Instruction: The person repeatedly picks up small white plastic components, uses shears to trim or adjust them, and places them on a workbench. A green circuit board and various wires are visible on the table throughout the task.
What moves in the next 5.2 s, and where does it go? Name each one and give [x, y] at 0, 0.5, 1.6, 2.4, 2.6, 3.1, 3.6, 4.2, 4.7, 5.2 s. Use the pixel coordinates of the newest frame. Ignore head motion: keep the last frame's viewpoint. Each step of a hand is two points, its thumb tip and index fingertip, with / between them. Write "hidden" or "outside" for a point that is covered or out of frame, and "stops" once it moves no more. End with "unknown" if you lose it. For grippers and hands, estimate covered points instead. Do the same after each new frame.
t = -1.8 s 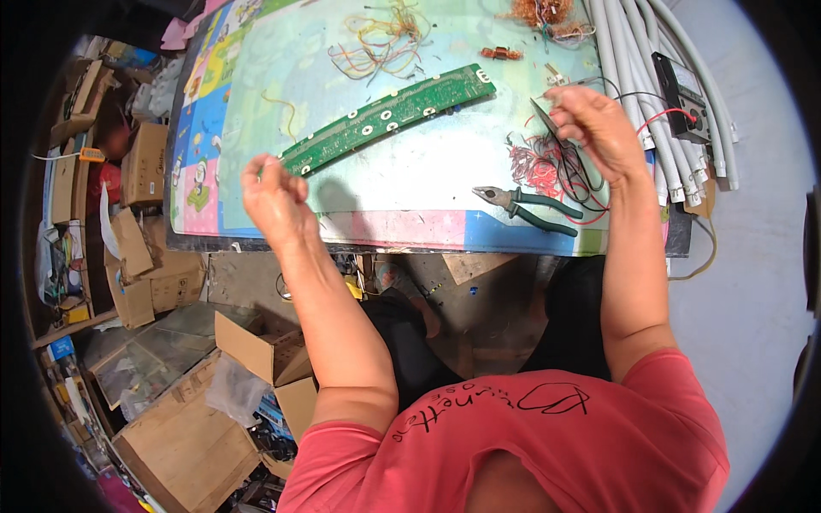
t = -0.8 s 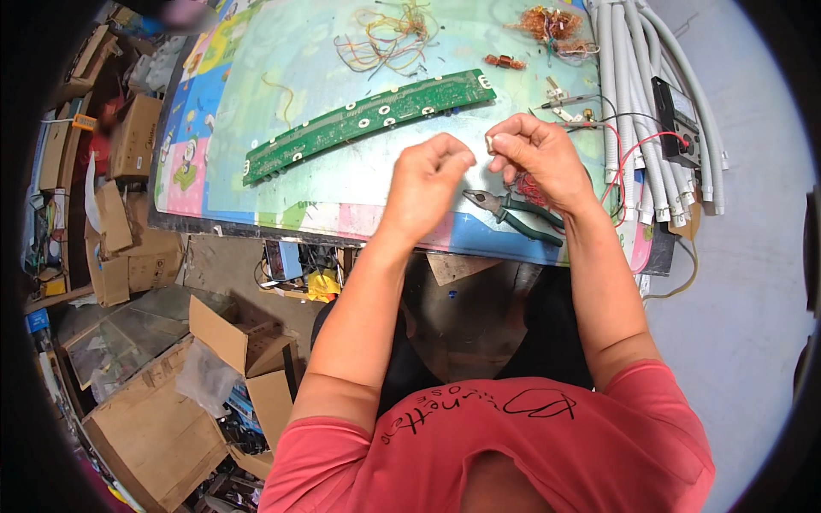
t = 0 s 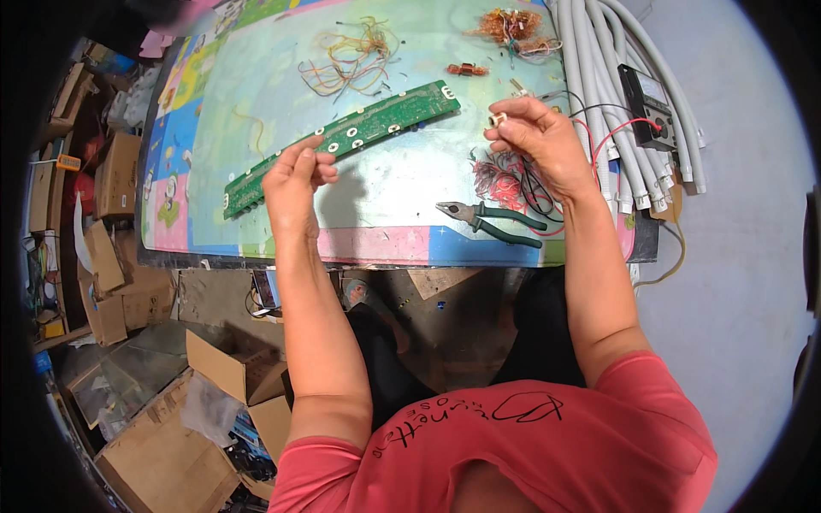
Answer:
small white plastic bobbin with copper coil: [498, 119] [468, 134] [446, 147] [436, 160] [435, 160] [435, 161] [435, 159] [436, 162] [432, 173] [428, 171]
left hand: [310, 151]/[319, 138] [358, 152]/[363, 119] [415, 160]/[412, 146] [422, 169]/[417, 171] [423, 174]/[417, 171] [429, 169]/[426, 158] [427, 167]/[427, 164] [419, 167]/[426, 163] [416, 174]/[414, 173] [411, 173]/[408, 175]
right hand: [503, 122]/[492, 111] [475, 139]/[465, 132] [454, 153]/[442, 148] [443, 168]/[435, 155] [442, 166]/[436, 156] [448, 152]/[441, 172] [449, 159]/[438, 151] [450, 158]/[434, 159] [442, 172]/[431, 170] [438, 171]/[427, 169]

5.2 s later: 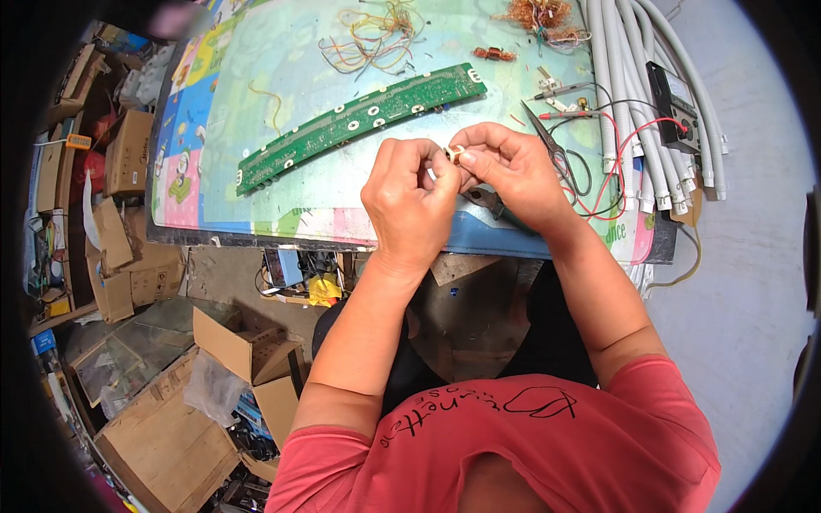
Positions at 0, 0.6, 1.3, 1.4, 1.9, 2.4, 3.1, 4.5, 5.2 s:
small white plastic bobbin with copper coil: [454, 154] [454, 154] [457, 149] [456, 148] [453, 148] [452, 150] [454, 152] [441, 154] [422, 141]
left hand: [436, 155]/[433, 157] [437, 156]/[440, 150] [425, 146]/[427, 154] [425, 144]/[427, 151] [444, 162]/[437, 145] [445, 156]/[446, 144] [449, 159]/[448, 149] [445, 162]/[445, 147] [418, 144]/[420, 123]
right hand: [465, 154]/[453, 152] [464, 155]/[451, 148] [471, 148]/[454, 143] [472, 146]/[453, 143] [466, 147]/[454, 146] [469, 140]/[455, 157] [471, 142]/[461, 162] [513, 130]/[508, 142] [574, 172]/[584, 161]

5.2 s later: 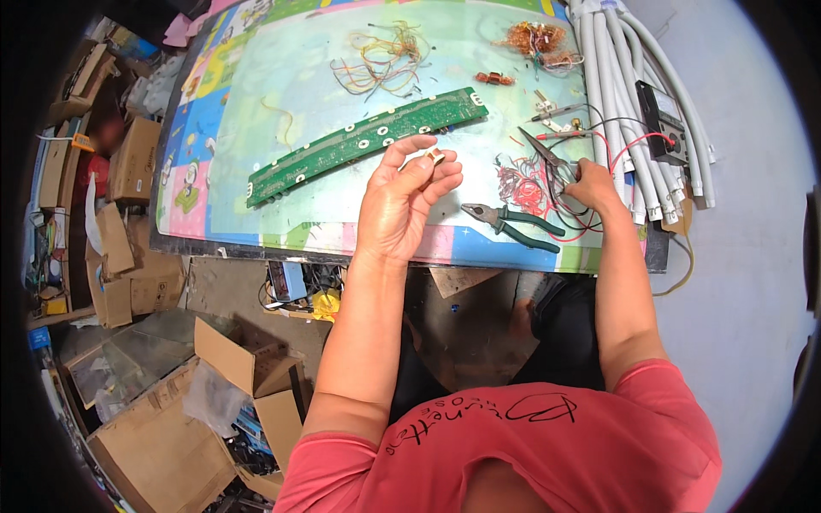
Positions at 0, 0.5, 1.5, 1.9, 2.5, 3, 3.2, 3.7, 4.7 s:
small white plastic bobbin with copper coil: [435, 158] [424, 150] [410, 152] [407, 154] [407, 157] [407, 156] [408, 157] [428, 165] [463, 192]
large black metal shears: [552, 159] [583, 114] [465, 178] [464, 180] [459, 194] [461, 189] [461, 189] [484, 152] [495, 139]
left hand: [431, 160]/[433, 141] [426, 155]/[434, 136] [409, 152]/[420, 137] [409, 155]/[418, 141] [406, 159]/[416, 145] [405, 160]/[411, 145] [407, 160]/[412, 151] [425, 164]/[437, 161] [461, 190]/[471, 189]
right hand: [570, 189]/[578, 178] [566, 132]/[566, 149] [457, 216]/[487, 190] [455, 216]/[491, 193] [451, 226]/[479, 215] [457, 226]/[482, 221] [458, 225]/[484, 219] [475, 188]/[484, 205] [494, 176]/[504, 171]

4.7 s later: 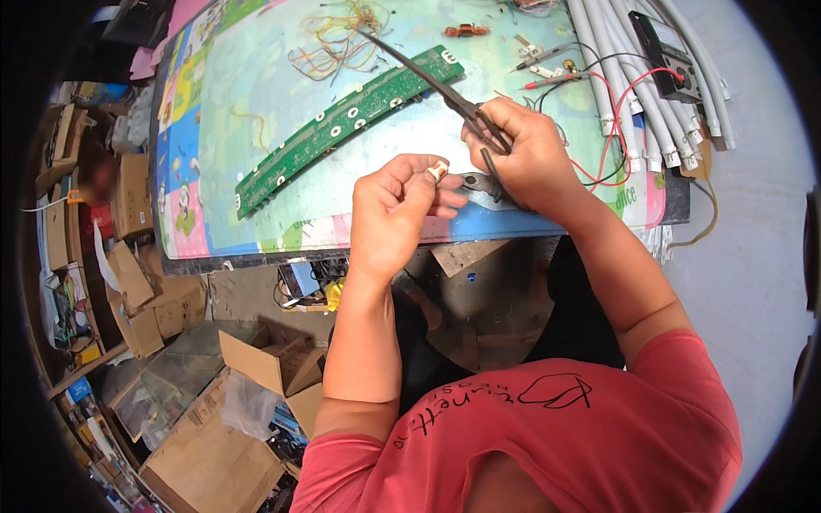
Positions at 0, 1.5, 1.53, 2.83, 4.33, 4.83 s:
small white plastic bobbin with copper coil: [437, 171] [437, 156] [437, 156] [316, 148] [313, 150] [322, 153]
large black metal shears: [459, 105] [445, 127] [445, 127] [403, 219] [405, 217] [417, 200]
left hand: [433, 170]/[447, 165] [415, 148]/[453, 172] [417, 148]/[453, 173] [292, 150]/[327, 150] [287, 150]/[326, 146] [298, 156]/[336, 145]
right hand: [470, 146]/[482, 137] [442, 170]/[454, 158] [441, 171]/[455, 159] [447, 200]/[445, 281] [454, 188]/[463, 298] [456, 177]/[455, 263]

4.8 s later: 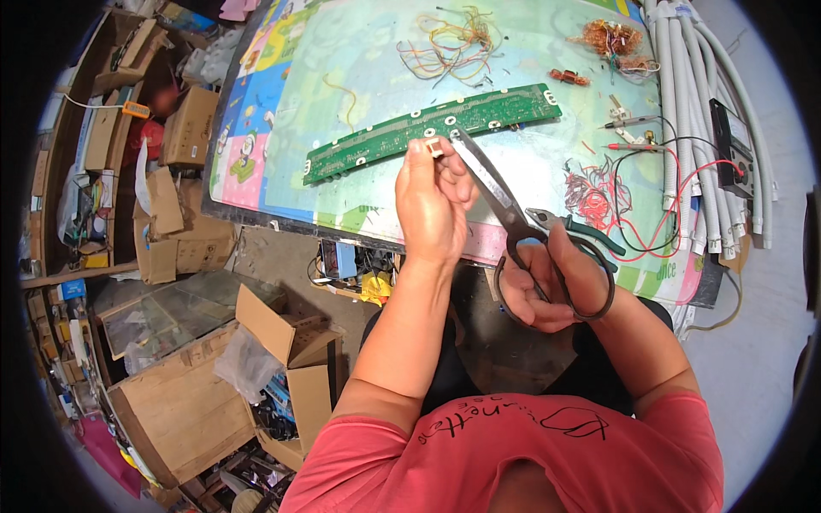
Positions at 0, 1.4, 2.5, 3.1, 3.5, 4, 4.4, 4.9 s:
small white plastic bobbin with copper coil: [435, 149] [431, 144] [435, 145] [470, 152] [473, 157] [471, 162] [465, 168] [467, 160]
large black metal shears: [513, 221] [504, 227] [507, 227] [526, 189] [524, 184] [521, 192] [513, 204] [511, 202]
left hand: [411, 144]/[450, 146] [408, 142]/[433, 143] [410, 139]/[447, 134] [452, 142]/[466, 149] [478, 154]/[483, 143] [477, 169]/[481, 157] [466, 180]/[473, 179] [475, 167]/[474, 157]
right hand: [554, 212]/[528, 286] [544, 215]/[523, 297] [543, 218]/[528, 290] [513, 234]/[550, 212] [514, 229]/[556, 196] [509, 239]/[550, 208] [503, 239]/[543, 222] [502, 236]/[526, 247]

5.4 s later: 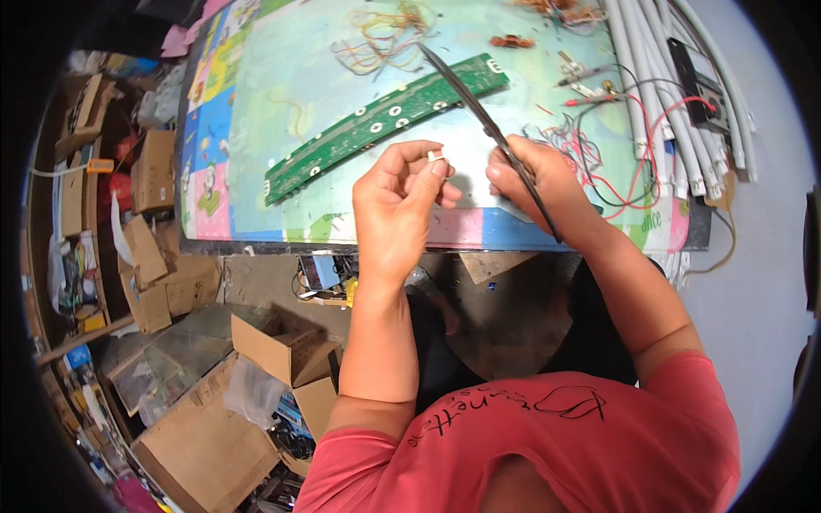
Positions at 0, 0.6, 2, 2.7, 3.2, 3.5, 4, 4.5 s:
small white plastic bobbin with copper coil: [436, 158] [457, 156] [368, 139] [365, 134] [359, 134] [361, 134] [421, 143] [415, 150]
large black metal shears: [494, 133] [486, 135] [456, 216] [456, 212] [462, 211] [458, 213] [477, 163] [468, 175]
left hand: [443, 159]/[443, 149] [451, 156]/[459, 140] [357, 138]/[367, 115] [349, 139]/[352, 126] [349, 139]/[351, 125] [348, 138]/[353, 121] [414, 145]/[417, 133] [416, 147]/[411, 137]
right hand: [488, 169]/[503, 180] [482, 174]/[494, 193] [493, 192]/[492, 279] [493, 190]/[490, 277] [499, 188]/[498, 279] [493, 196]/[493, 281] [475, 209]/[512, 164] [460, 241]/[497, 175]

